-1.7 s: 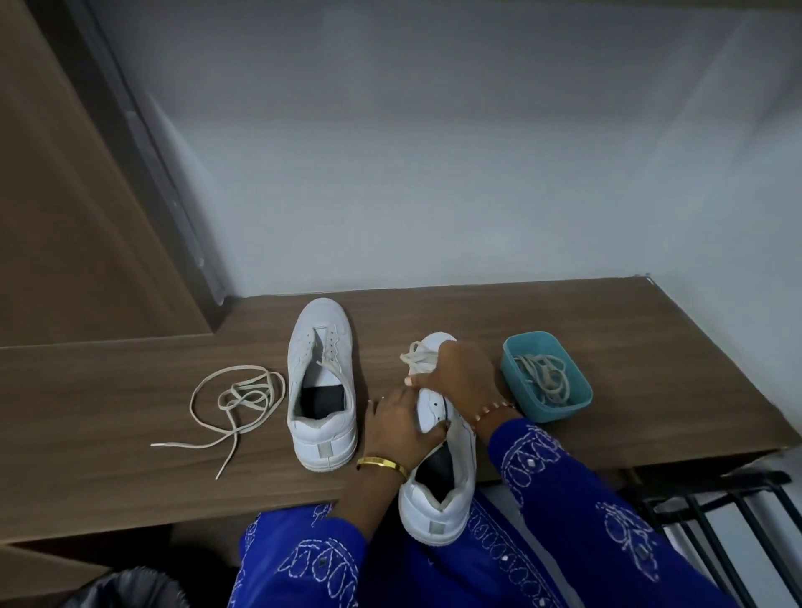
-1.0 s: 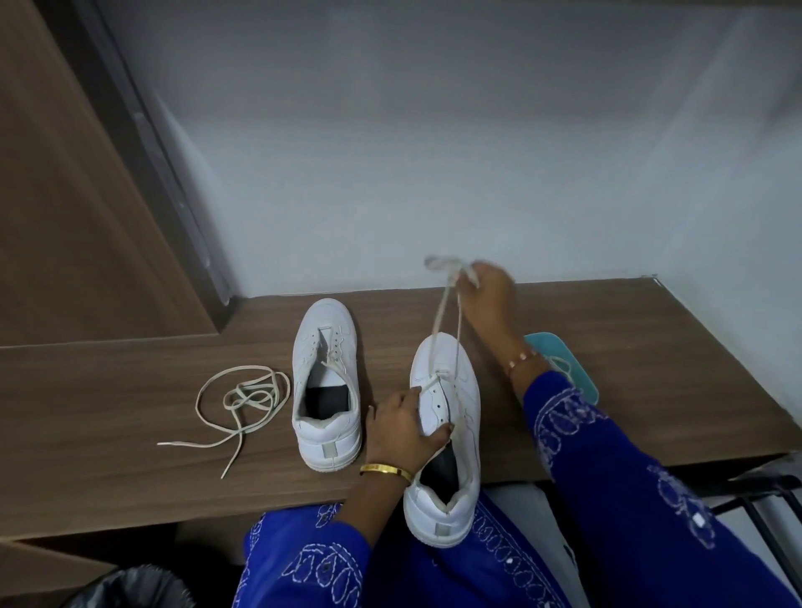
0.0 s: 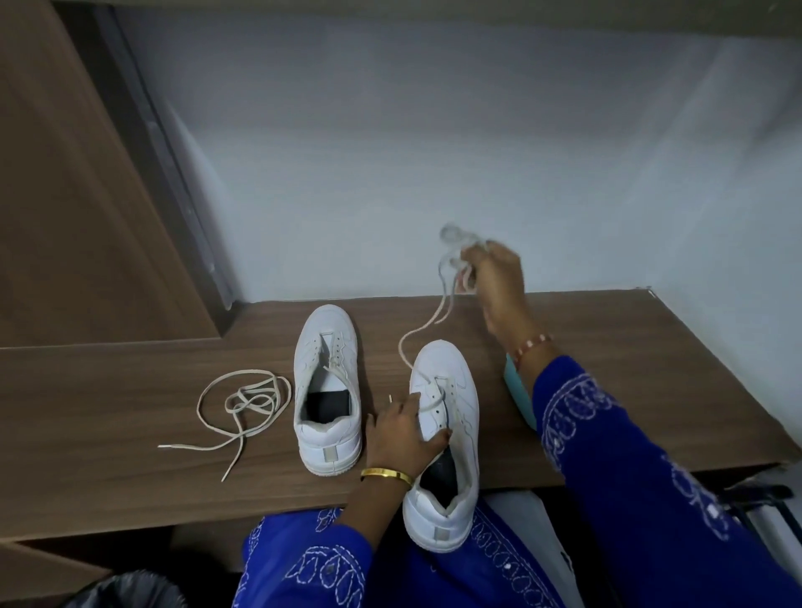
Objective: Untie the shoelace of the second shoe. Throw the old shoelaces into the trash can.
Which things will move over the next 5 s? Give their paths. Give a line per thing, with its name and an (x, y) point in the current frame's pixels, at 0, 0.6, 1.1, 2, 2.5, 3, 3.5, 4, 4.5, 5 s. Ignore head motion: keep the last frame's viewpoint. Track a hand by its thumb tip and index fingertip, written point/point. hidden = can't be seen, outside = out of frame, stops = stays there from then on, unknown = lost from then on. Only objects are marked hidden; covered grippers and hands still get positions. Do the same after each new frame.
white sneaker: (444, 446) (445, 450) (444, 446) (401, 468) (401, 468) (401, 468) (439, 448) (434, 394) stops
white sneaker: (328, 389) (328, 389) (328, 389) (328, 389) (328, 389) (328, 389) (327, 386) (355, 388) stops
thin off-white shoelace: (456, 257) (406, 387) (479, 194) (353, 310) (262, 365) (266, 388) stops
left hand: (448, 430)/(419, 392) (448, 429)/(420, 388) (448, 429)/(418, 390) (328, 347)/(351, 344) (213, 367)/(223, 369) (320, 383)/(335, 377) (348, 431)/(339, 412) (389, 432)/(385, 424) (393, 434)/(383, 429) (391, 436)/(381, 430)
right hand: (466, 253)/(457, 257) (436, 374)/(431, 372) (502, 182)/(495, 178) (348, 313)/(344, 313) (265, 364)/(269, 367) (362, 381)/(372, 394) (417, 482)/(419, 474) (414, 426)/(412, 422) stops

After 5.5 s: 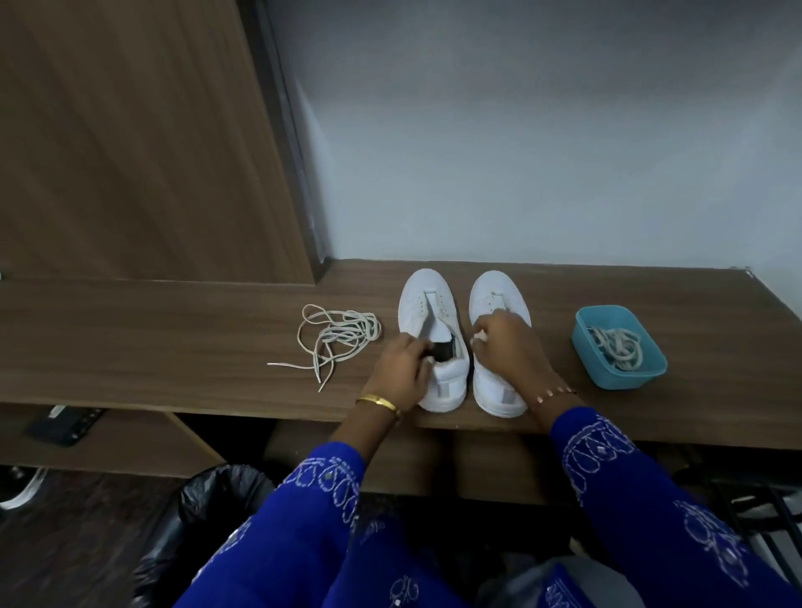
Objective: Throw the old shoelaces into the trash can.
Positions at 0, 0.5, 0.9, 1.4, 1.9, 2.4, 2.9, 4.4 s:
thin off-white shoelace: (351, 330) (355, 333) (347, 337) (321, 295) (302, 346) (307, 353) (295, 369) (198, 526)
thin off-white shoelace: (325, 346) (337, 326) (333, 326) (308, 274) (301, 331) (295, 341) (283, 364) (198, 526)
left hand: (427, 360)/(426, 354) (341, 352)/(330, 326) (318, 322)/(317, 321) (294, 271)/(303, 249) (254, 315)/(251, 310) (304, 331)/(294, 353) (283, 370)/(281, 375) (184, 545)/(187, 545)
right hand: (478, 333)/(477, 330) (370, 324)/(367, 313) (379, 304)/(374, 314) (336, 277)/(342, 268) (341, 344)/(357, 313) (349, 339)/(342, 340) (319, 359)/(317, 360) (226, 512)/(228, 508)

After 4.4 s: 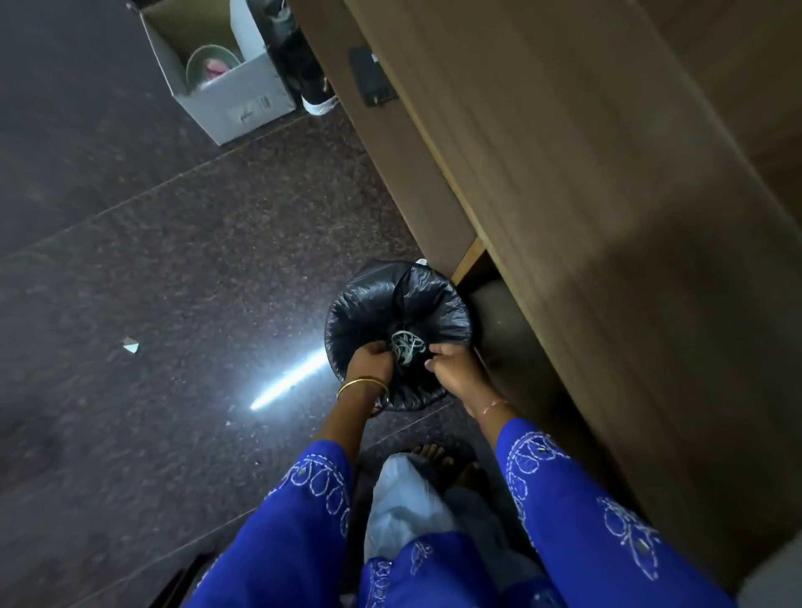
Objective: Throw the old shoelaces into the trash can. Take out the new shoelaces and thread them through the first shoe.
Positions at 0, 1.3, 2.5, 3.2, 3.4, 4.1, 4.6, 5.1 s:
left hand: (390, 356)/(389, 346) outside outside outside outside outside outside outside
right hand: (432, 363)/(432, 347) outside outside outside outside outside outside unknown

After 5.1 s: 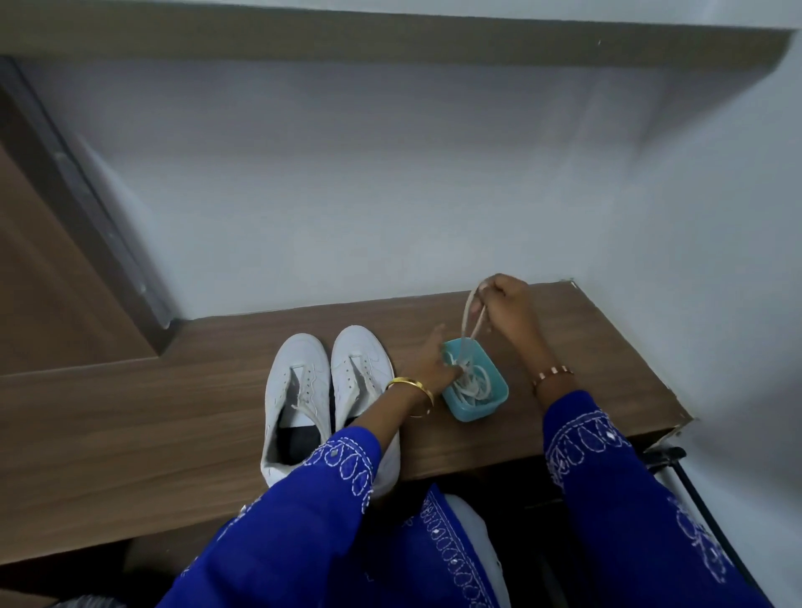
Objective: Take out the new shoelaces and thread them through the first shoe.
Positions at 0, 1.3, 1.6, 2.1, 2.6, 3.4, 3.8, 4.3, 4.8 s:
white sneaker: (297, 411) (297, 411) (297, 411) (297, 411) (297, 411) (297, 411) (297, 411) (297, 411) (274, 431)
flat cream shoelace: (472, 336) (442, 306) (449, 306) (451, 287) (434, 302) (441, 297) (423, 311) (284, 363) (273, 409)
left hand: (461, 368)/(445, 327) (398, 291)/(408, 300) (414, 299)/(426, 306) (442, 281)/(455, 281) (420, 262)/(432, 266) (418, 291)/(440, 292) (406, 289)/(418, 305) (260, 326)/(272, 340) (256, 403)/(271, 413)
right hand: (485, 287)/(476, 297) (497, 256)/(484, 256) (499, 246)/(482, 248) (483, 219)/(462, 232) (464, 329)/(456, 322) (474, 218)/(466, 220) (454, 258)/(449, 250) (334, 389)/(331, 396) (309, 420)/(309, 414)

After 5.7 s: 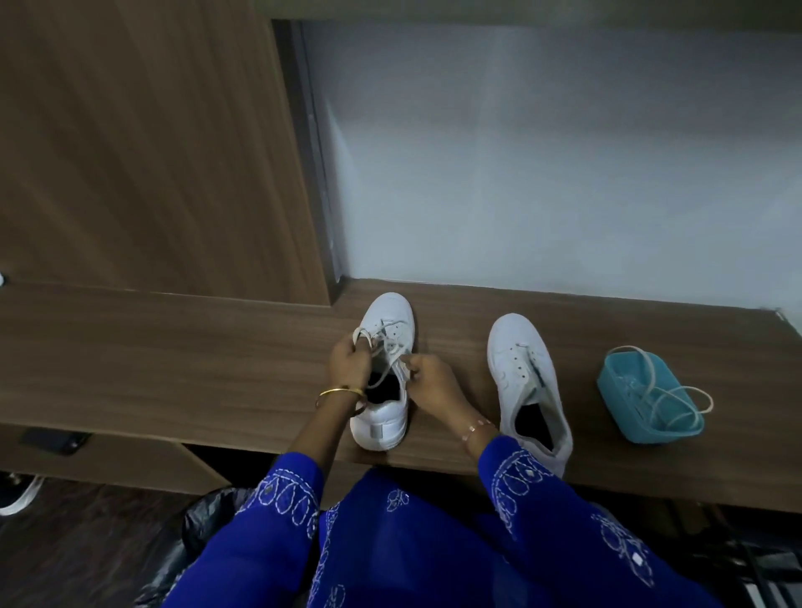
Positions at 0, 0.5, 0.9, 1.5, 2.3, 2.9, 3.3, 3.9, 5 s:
white sneaker: (529, 395) (526, 402) (519, 418) (529, 434) stops
white sneaker: (383, 371) (439, 377) stops
flat cream shoelace: (381, 349) (489, 393) (496, 409) (505, 408) (500, 372) (527, 342) (502, 374) (549, 370) (512, 351)
left hand: (363, 335)/(377, 342) (483, 375)/(498, 379) (482, 396)/(497, 412) (496, 373)/(514, 386) (470, 344)/(494, 347) (442, 328)/(460, 322) (448, 359)/(436, 324) (538, 373)/(543, 360) (530, 277)/(546, 289)
right hand: (410, 380)/(395, 360) (550, 407)/(554, 389) (547, 441)/(542, 410) (531, 419)/(524, 404) (563, 374)/(559, 388) (615, 289)/(613, 329) (616, 304)/(617, 316) (567, 345)/(571, 341) (506, 382)/(491, 387)

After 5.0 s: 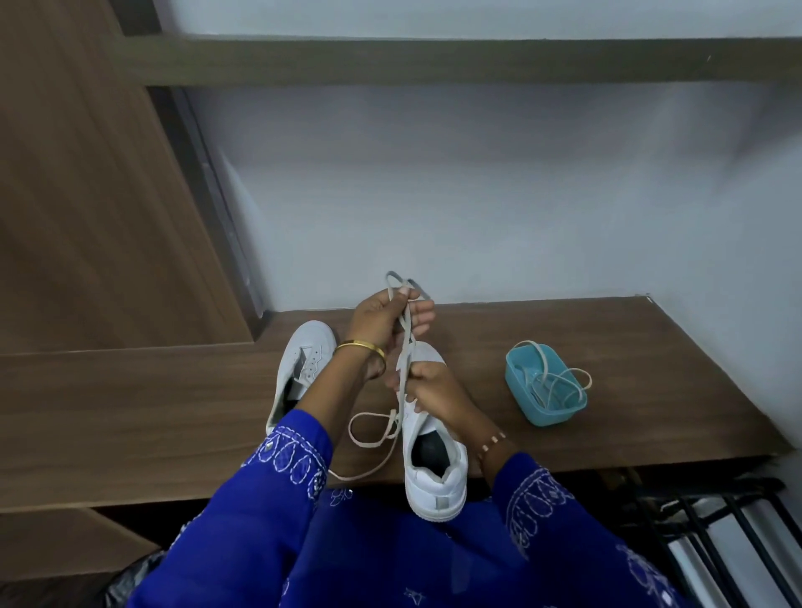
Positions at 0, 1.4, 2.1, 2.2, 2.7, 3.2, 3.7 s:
flat cream shoelace: (403, 357) (428, 351) (478, 285) (478, 279) (443, 347) (423, 344) (419, 340)
left hand: (407, 289)/(421, 298) (395, 309)/(403, 329) (385, 332)/(386, 352) (380, 336)/(381, 357) (412, 331)/(427, 334) (421, 328)/(435, 325) (415, 326)/(423, 331)
right hand: (406, 386)/(393, 393) (481, 293)/(485, 315) (522, 238)/(505, 236) (518, 233)/(502, 233) (440, 310)/(436, 321) (425, 359)/(432, 372) (426, 346)/(438, 355)

